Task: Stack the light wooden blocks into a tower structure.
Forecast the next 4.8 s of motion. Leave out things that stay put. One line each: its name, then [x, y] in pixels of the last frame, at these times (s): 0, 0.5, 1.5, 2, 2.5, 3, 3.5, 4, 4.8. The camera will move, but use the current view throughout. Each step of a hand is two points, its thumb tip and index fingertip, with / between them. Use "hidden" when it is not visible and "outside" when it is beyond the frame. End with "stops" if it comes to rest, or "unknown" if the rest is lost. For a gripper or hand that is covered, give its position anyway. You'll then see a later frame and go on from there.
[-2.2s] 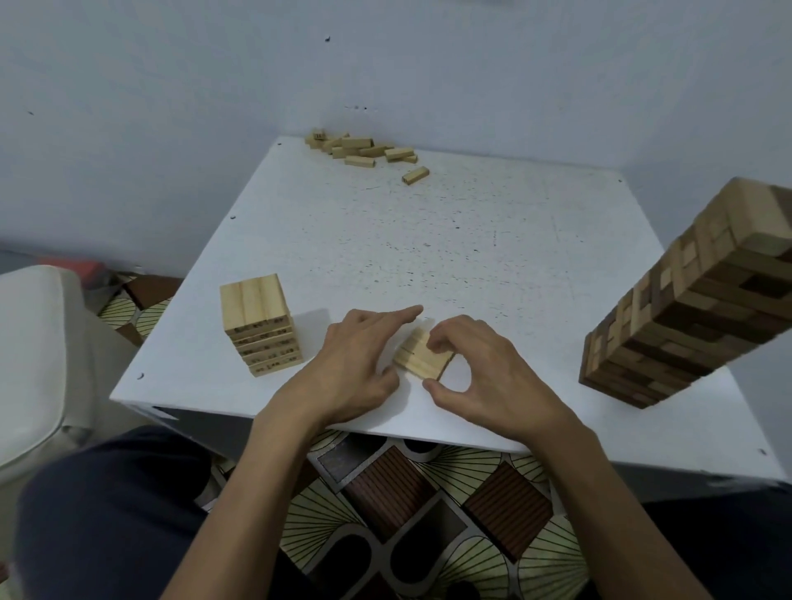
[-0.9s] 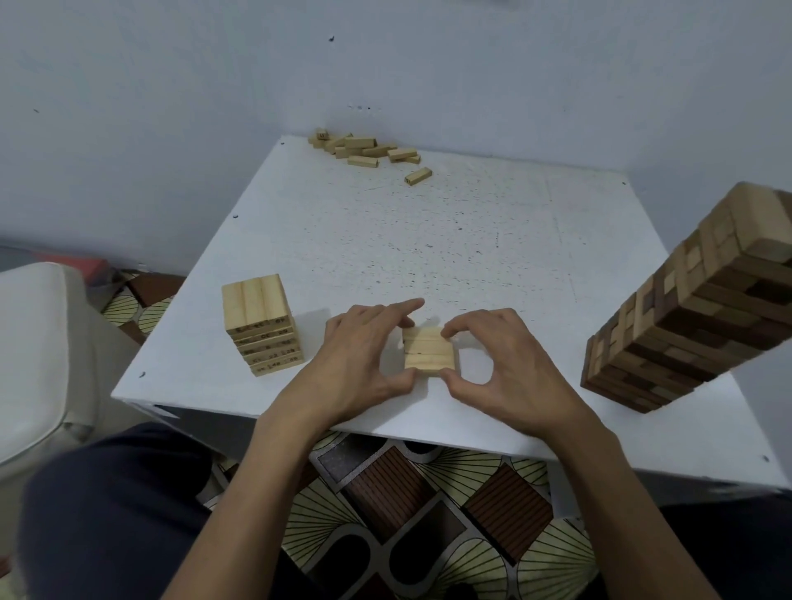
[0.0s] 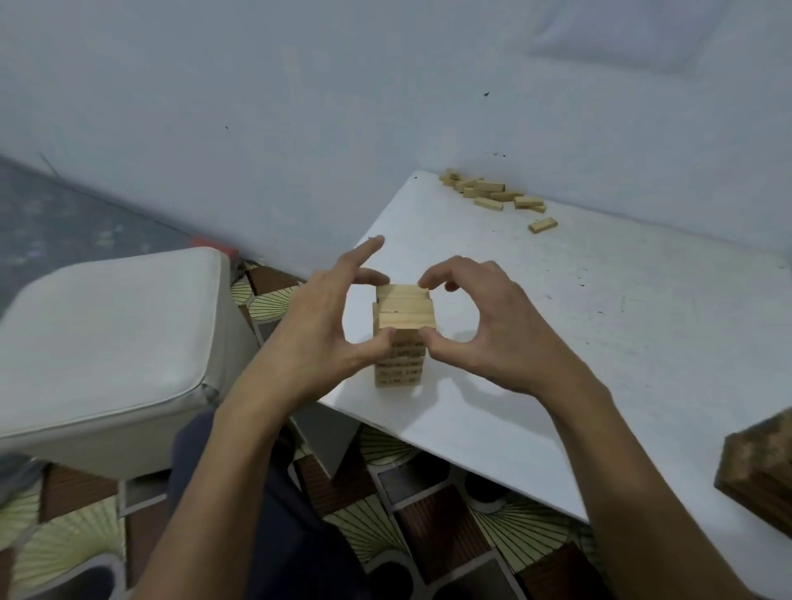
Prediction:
left hand: [399, 333]/[380, 237] [391, 339]/[377, 253] [376, 319]/[363, 281] [382, 321]/[364, 282] [375, 329]/[361, 290] [372, 331]/[365, 297] [353, 330]/[367, 298] [401, 224]/[416, 223] [481, 205]/[478, 202]
right hand: [419, 333]/[419, 288] [415, 338]/[412, 297] [426, 325]/[427, 280] [424, 329]/[424, 286] [427, 333]/[426, 292] [423, 329]/[413, 302] [437, 330]/[420, 304] [510, 237]/[496, 226] [540, 221]/[531, 194]

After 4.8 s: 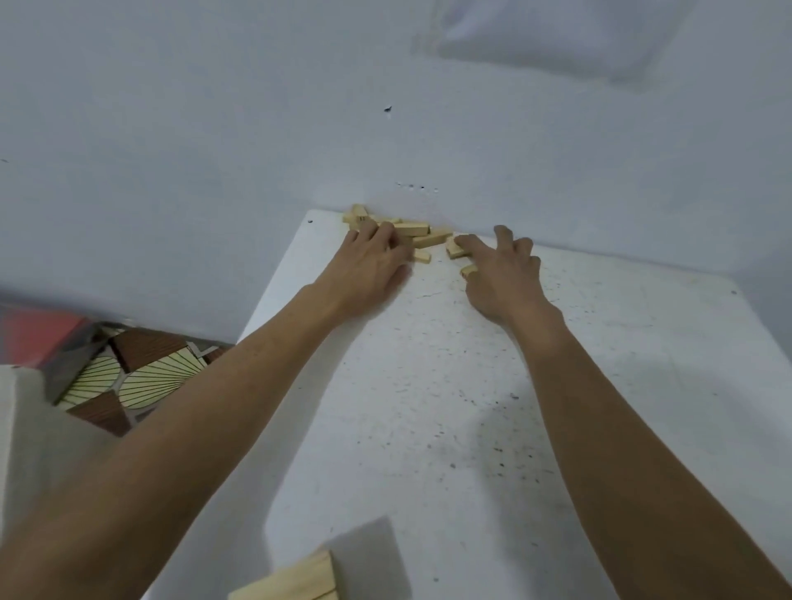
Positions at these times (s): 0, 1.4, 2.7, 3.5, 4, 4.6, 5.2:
left hand: [404, 263]/[399, 254] outside/[641, 568] outside/[584, 558] outside/[582, 545] outside/[595, 567] outside outside/[197, 506]
right hand: [481, 273]/[463, 237] outside/[591, 585] outside/[591, 596] outside outside outside outside/[259, 532]

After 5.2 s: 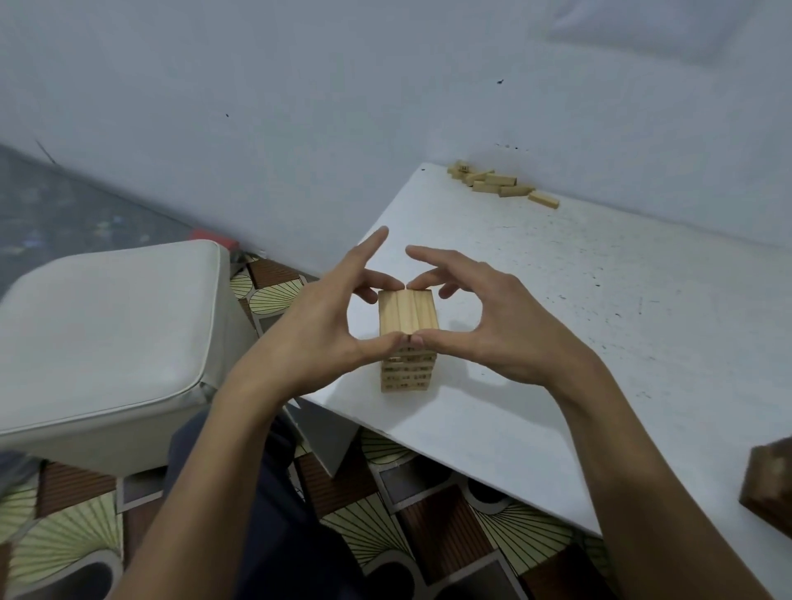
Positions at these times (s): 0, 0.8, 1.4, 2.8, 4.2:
left hand: [406, 338]/[386, 226] [381, 327]/[364, 285] [385, 330]/[370, 286] [364, 323]/[354, 280] [342, 265]/[363, 236]
right hand: [412, 337]/[409, 248] [454, 321]/[446, 275] [442, 331]/[434, 285] [461, 319]/[447, 281] [509, 281]/[487, 244]

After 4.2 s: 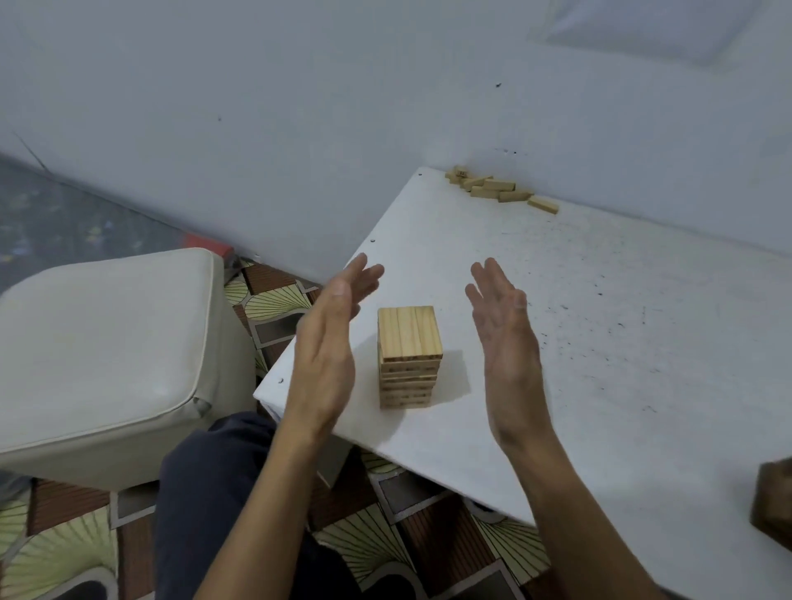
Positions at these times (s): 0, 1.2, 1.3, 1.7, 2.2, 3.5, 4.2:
row of three light wooden blocks: hidden hidden hidden [507, 190] [505, 190] [590, 301] [592, 400]
left hand: [338, 283]/[360, 251] [486, 178]/[491, 174] [488, 175]/[493, 172] [497, 179]/[502, 171] [498, 187]/[500, 180] [609, 272]/[605, 263] [593, 379]/[595, 366]
right hand: [513, 298]/[488, 257] [511, 191]/[510, 175] [513, 192]/[510, 177] [522, 194]/[518, 178] [512, 198]/[511, 176] [605, 326]/[599, 311] [623, 401]/[617, 385]

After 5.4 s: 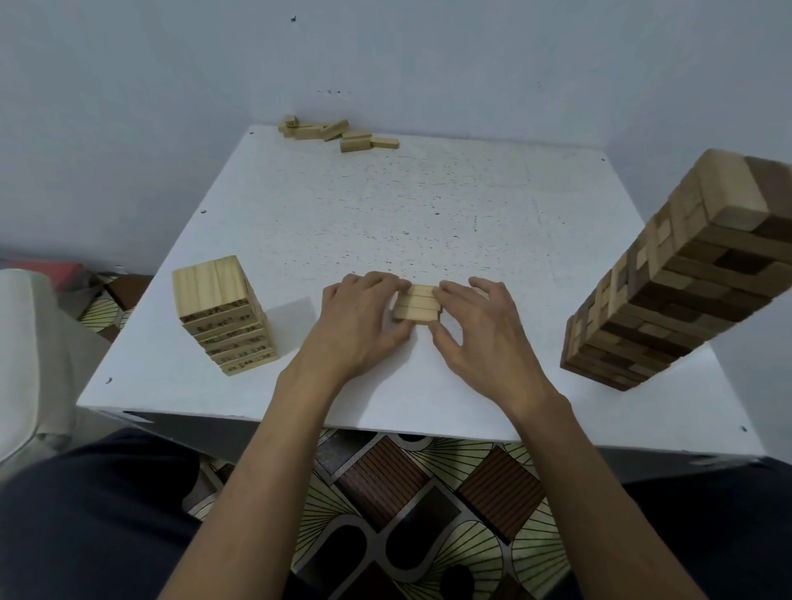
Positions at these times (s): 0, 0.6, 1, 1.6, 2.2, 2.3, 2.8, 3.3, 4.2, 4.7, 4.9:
row of three light wooden blocks: [417, 303] [417, 301] [418, 302] [419, 302] [418, 301] [419, 301] [419, 301] [419, 301] [363, 249] [202, 276] [198, 276]
left hand: [408, 315]/[406, 281] [412, 318]/[384, 284] [397, 312]/[384, 275] [401, 312]/[385, 276] [413, 316]/[396, 261] [408, 314]/[395, 261] [408, 311]/[396, 257] [411, 315]/[398, 259] [356, 271]/[315, 155] [192, 311]/[126, 196] [183, 312]/[123, 199]
right hand: [435, 326]/[438, 295] [431, 322]/[458, 277] [423, 325]/[449, 278] [434, 319]/[453, 276] [437, 317]/[446, 264] [438, 317]/[444, 267] [439, 316]/[442, 273] [434, 316]/[438, 265] [384, 279]/[385, 172] [228, 302]/[207, 193] [225, 300]/[200, 193]

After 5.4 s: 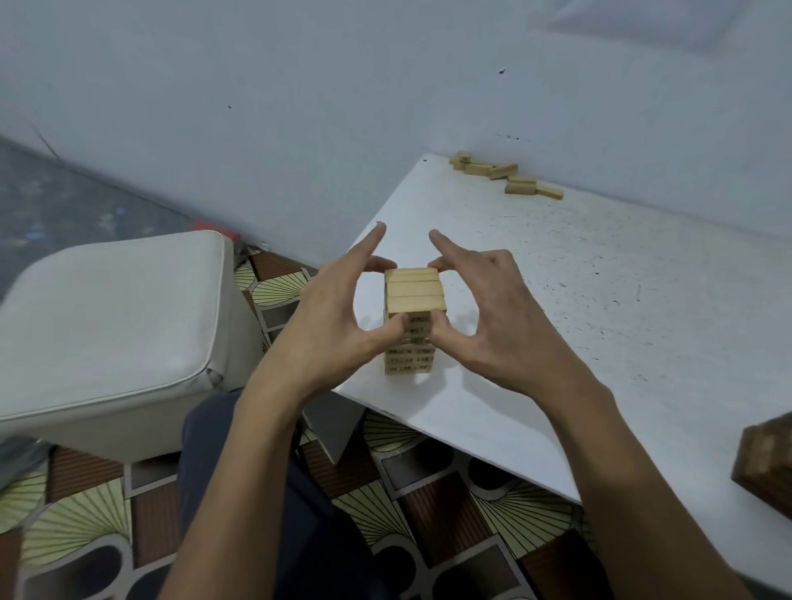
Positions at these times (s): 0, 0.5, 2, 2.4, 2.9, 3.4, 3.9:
left hand: [403, 313]/[379, 219] [371, 293]/[363, 247] [386, 308]/[353, 262] [386, 317]/[374, 274] [384, 316]/[383, 286] [382, 319]/[385, 293] [373, 244]/[390, 231]
right hand: [433, 314]/[435, 230] [462, 280]/[467, 234] [447, 307]/[448, 263] [446, 311]/[437, 269] [447, 309]/[417, 287] [451, 314]/[419, 296] [536, 221]/[493, 215]

